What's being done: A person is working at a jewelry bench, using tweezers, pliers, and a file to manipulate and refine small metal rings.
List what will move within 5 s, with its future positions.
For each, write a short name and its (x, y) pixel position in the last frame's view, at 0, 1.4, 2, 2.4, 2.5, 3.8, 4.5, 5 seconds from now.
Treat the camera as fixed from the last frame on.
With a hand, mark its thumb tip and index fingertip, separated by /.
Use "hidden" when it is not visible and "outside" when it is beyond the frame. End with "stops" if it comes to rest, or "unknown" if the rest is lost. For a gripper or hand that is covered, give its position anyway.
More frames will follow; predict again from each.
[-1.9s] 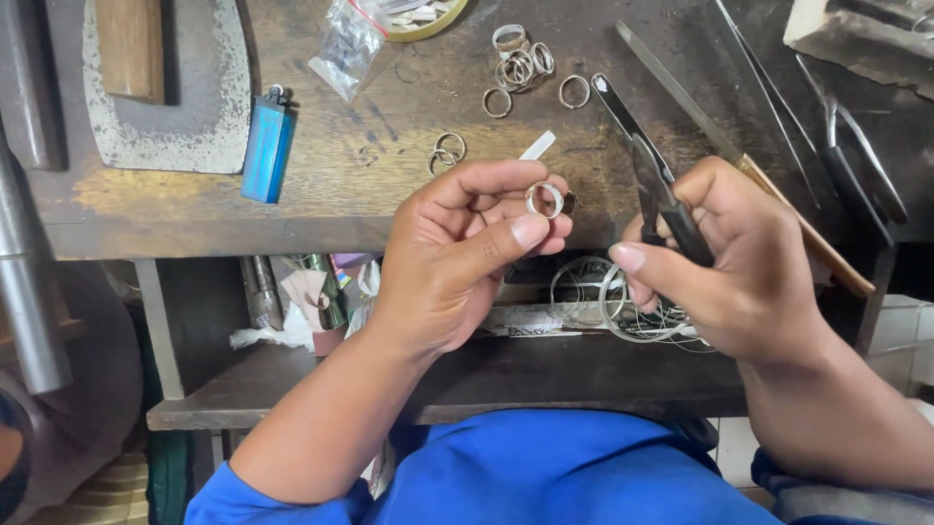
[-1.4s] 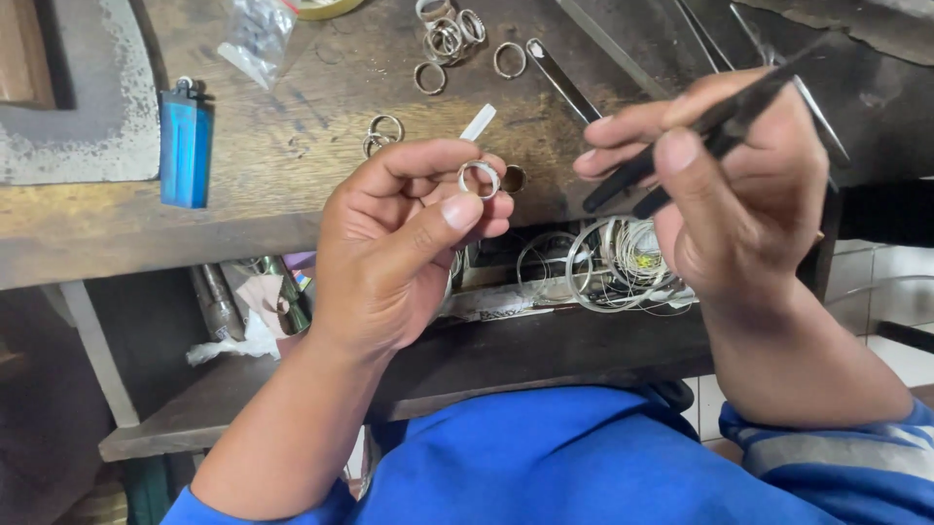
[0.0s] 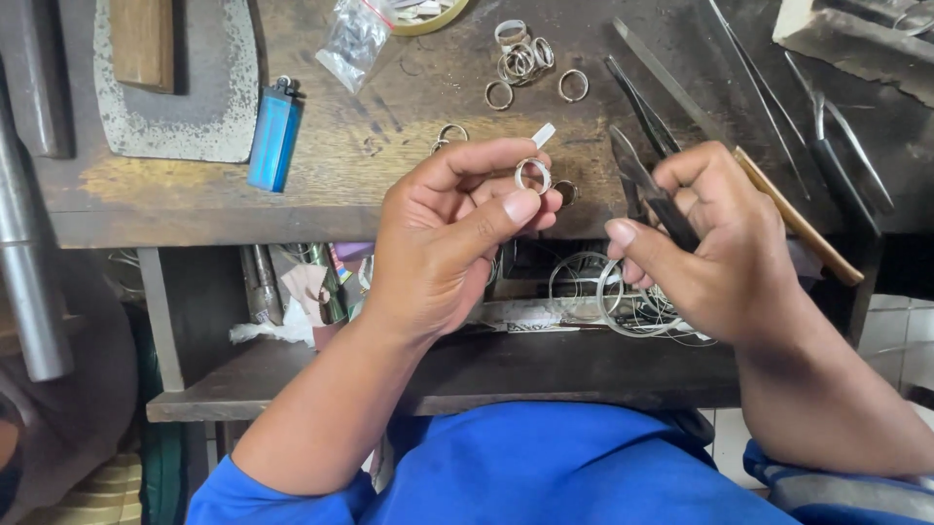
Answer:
silver ring band: (533, 176) (561, 204) (563, 205) (556, 196) (555, 195) (566, 205) (564, 202) (592, 239)
black-handled pliers: (649, 194) (624, 214) (622, 216) (625, 218) (629, 217) (621, 212) (639, 218) (679, 190)
left hand: (531, 205)/(529, 153) (560, 234)/(549, 190) (563, 237)/(551, 192) (548, 224)/(548, 174) (546, 222)/(547, 174) (548, 225)/(554, 183) (542, 216)/(556, 178) (598, 250)/(598, 214)
right hand: (615, 229)/(659, 209) (608, 215)/(655, 241) (607, 209)/(668, 259) (600, 219)/(671, 260) (607, 218)/(664, 247) (612, 204)/(664, 252) (608, 219)/(674, 261) (601, 246)/(637, 287)

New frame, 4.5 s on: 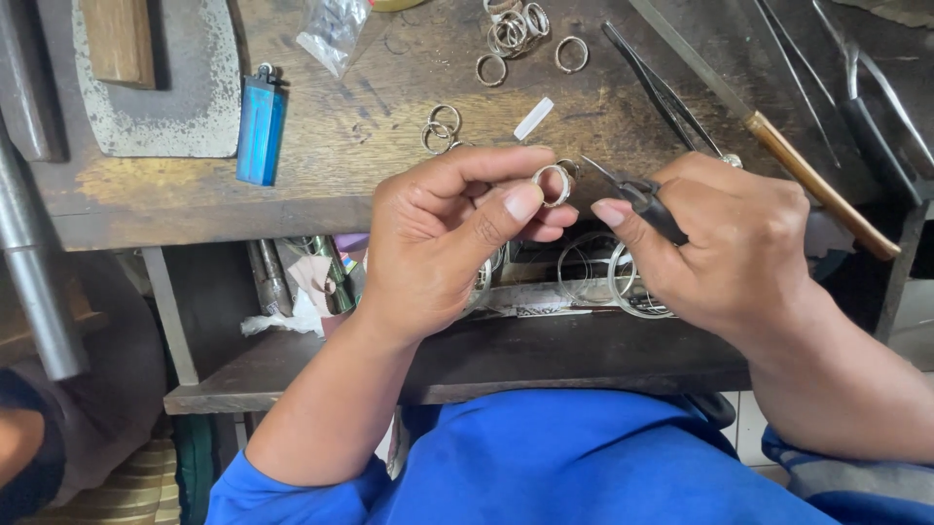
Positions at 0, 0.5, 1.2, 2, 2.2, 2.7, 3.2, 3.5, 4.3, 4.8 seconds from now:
silver ring band: (552, 185) (586, 224) (547, 176) (552, 187) (551, 187) (546, 180) (542, 173) (547, 177) (549, 184) (543, 179)
black-handled pliers: (639, 197) (680, 165) (631, 183) (622, 192) (622, 194) (627, 193) (627, 186) (624, 184) (619, 194) (631, 181)
left hand: (528, 202)/(543, 159) (592, 235)/(588, 197) (550, 209)/(536, 155) (552, 220)/(540, 167) (550, 222)/(537, 168) (543, 212)/(537, 158) (525, 189)/(537, 148) (527, 193)/(548, 147) (532, 200)/(548, 156) (517, 180)/(547, 151)
right hand: (606, 200)/(679, 242) (597, 230)/(637, 272) (613, 186)/(660, 212) (598, 195)/(657, 223) (598, 197)/(661, 236) (603, 198)/(677, 240) (604, 193)/(666, 214) (604, 188)/(653, 202) (608, 182)/(675, 235) (606, 183)/(660, 207)

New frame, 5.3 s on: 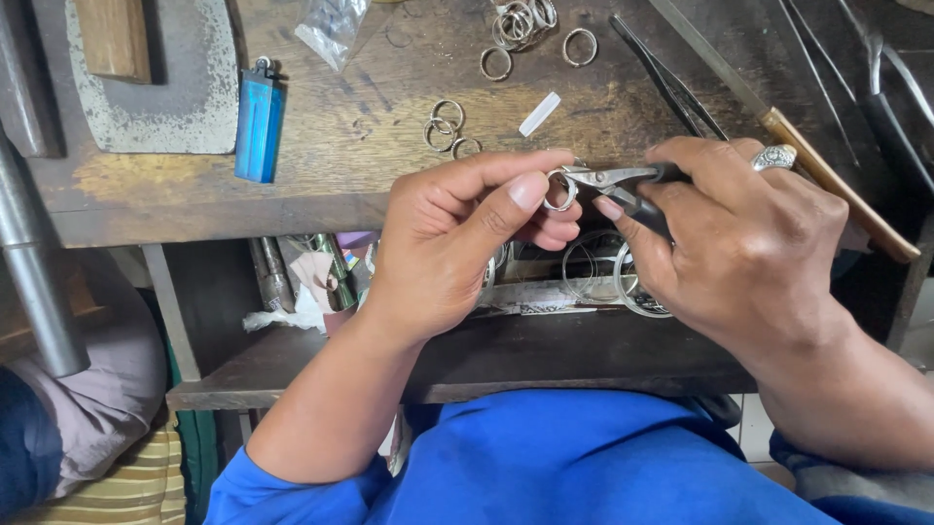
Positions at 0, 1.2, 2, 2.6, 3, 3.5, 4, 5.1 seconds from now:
silver ring band: (558, 190) (565, 198) (550, 180) (544, 176) (556, 183) (559, 188) stops
black-handled pliers: (625, 185) (671, 196) (657, 196) (641, 187) (632, 188) (627, 192) stops
left hand: (535, 190)/(564, 160) (558, 219)/(559, 158) (553, 218)/(550, 149) (536, 195)/(548, 150) (545, 202)/(559, 151) (553, 213)/(562, 160) (554, 216)/(561, 162) (551, 214)/(552, 179)
right hand: (612, 180)/(651, 196) (625, 207)/(634, 221) (616, 214)/(640, 243) (618, 196)/(680, 217) (614, 199)/(675, 213) (610, 193)/(662, 212) (606, 200)/(677, 234) (612, 192)/(679, 240)

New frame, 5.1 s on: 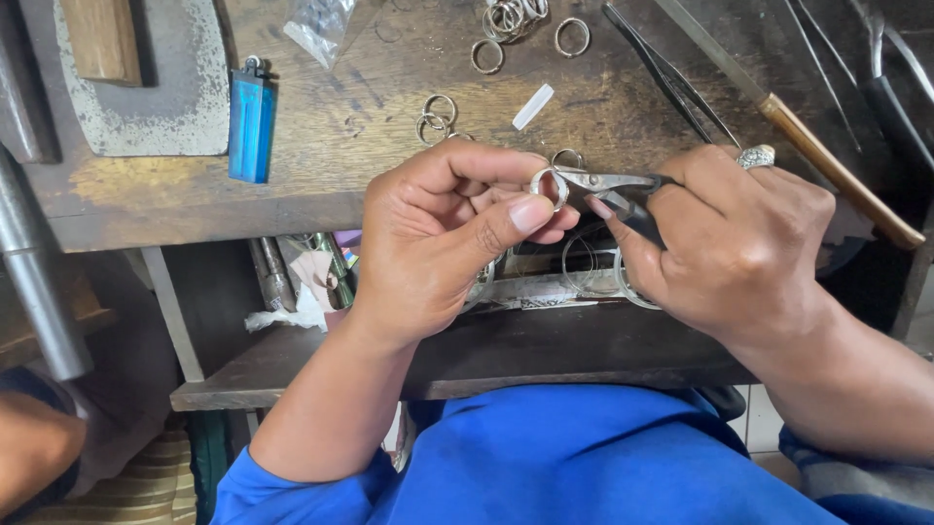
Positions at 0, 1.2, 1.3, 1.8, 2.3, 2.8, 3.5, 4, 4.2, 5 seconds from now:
silver ring band: (549, 188) (543, 189) (541, 186) (533, 188) (526, 185) (526, 178) (514, 164) (541, 181) stops
black-handled pliers: (619, 190) (627, 189) (648, 181) (648, 168) (644, 167) (645, 164) (633, 184) (618, 179) (618, 181) (615, 187)
left hand: (539, 211)/(539, 176) (525, 199)/(538, 171) (523, 196)/(541, 164) (524, 186)/(540, 161) (521, 183)/(537, 163) (517, 175)/(525, 168) (514, 186)/(509, 131) (543, 216)/(535, 155) stops
right hand: (605, 187)/(673, 234) (599, 193)/(684, 232) (616, 178)/(693, 224) (612, 171)/(695, 221) (610, 169)/(695, 219) (614, 166)/(699, 219) (606, 182)/(668, 210) (601, 188)/(664, 204) (603, 188)/(658, 203) (597, 191)/(673, 217)

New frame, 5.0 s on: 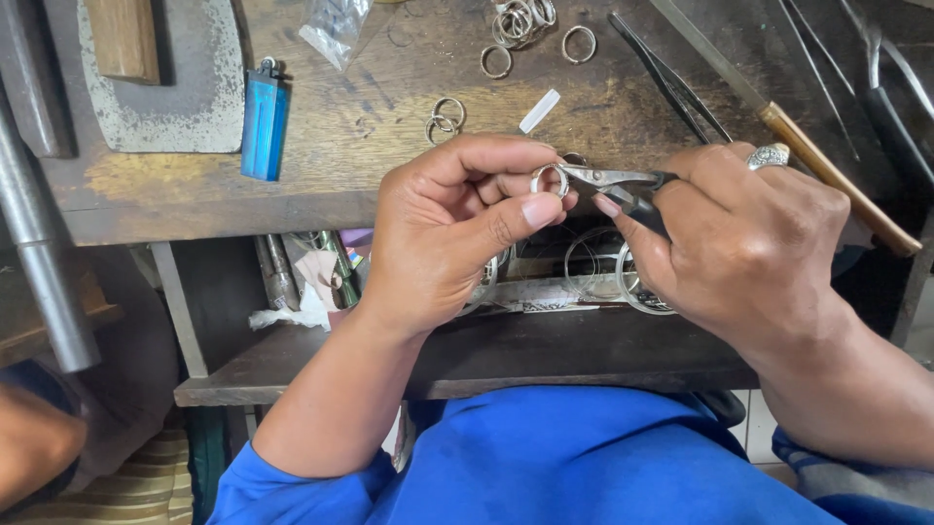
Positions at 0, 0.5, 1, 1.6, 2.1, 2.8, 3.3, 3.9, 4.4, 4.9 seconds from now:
black-handled pliers: (620, 187) (622, 188) (654, 177) (621, 230) (607, 243) (608, 238) (616, 225) (629, 203) (637, 199) (637, 200)
left hand: (553, 209)/(546, 155) (557, 210)/(550, 161) (547, 211)/(540, 156) (533, 196)/(534, 145) (536, 201)/(538, 151) (539, 199)/(544, 151) (529, 190)/(535, 141) (530, 181)/(549, 146) (541, 200)/(555, 136) (514, 169)/(564, 143)
right hand: (603, 190)/(677, 217) (601, 194)/(683, 226) (620, 180)/(708, 237) (613, 259)/(645, 313) (613, 271)/(631, 332) (611, 268)/(649, 322) (615, 245)/(666, 295) (624, 226)/(662, 281) stops

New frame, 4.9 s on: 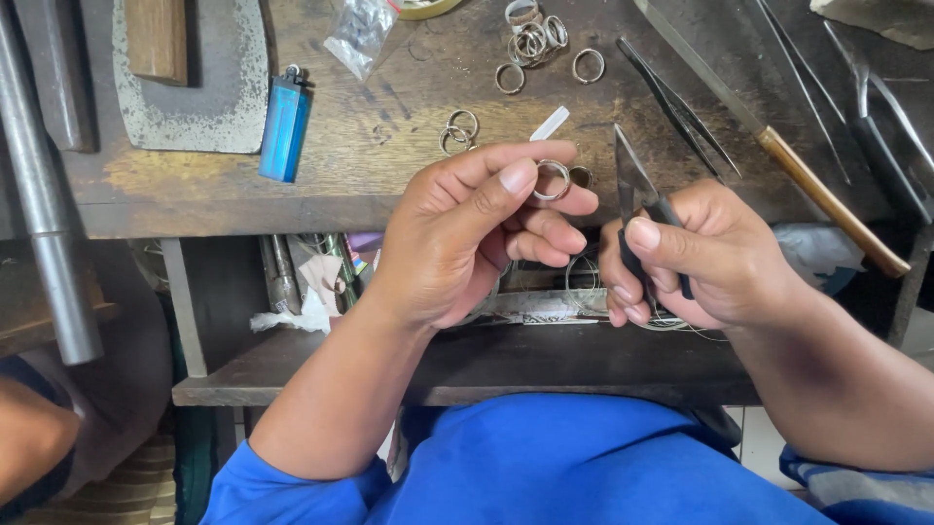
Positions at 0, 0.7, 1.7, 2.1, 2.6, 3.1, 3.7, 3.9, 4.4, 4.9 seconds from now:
black-handled pliers: (641, 210) (638, 211) (603, 240) (606, 236) (615, 228) (603, 240) (599, 244) (598, 243) (608, 234) (609, 232)
left hand: (527, 175)/(573, 154) (532, 182)/(559, 144) (540, 183)/(560, 144) (541, 186)/(563, 146) (532, 179)/(550, 147) (533, 177)/(562, 152) (536, 185)/(561, 161) (534, 182)/(559, 159) (524, 171)/(550, 145) (537, 182)/(558, 148)
right hand: (634, 234)/(668, 288) (629, 233)/(665, 295) (603, 264)/(614, 325) (601, 261)/(641, 321) (614, 247)/(645, 314) (607, 263)/(625, 326) (600, 273)/(623, 334) (598, 272)/(633, 326) (608, 259)/(635, 319) (610, 257)/(634, 321)

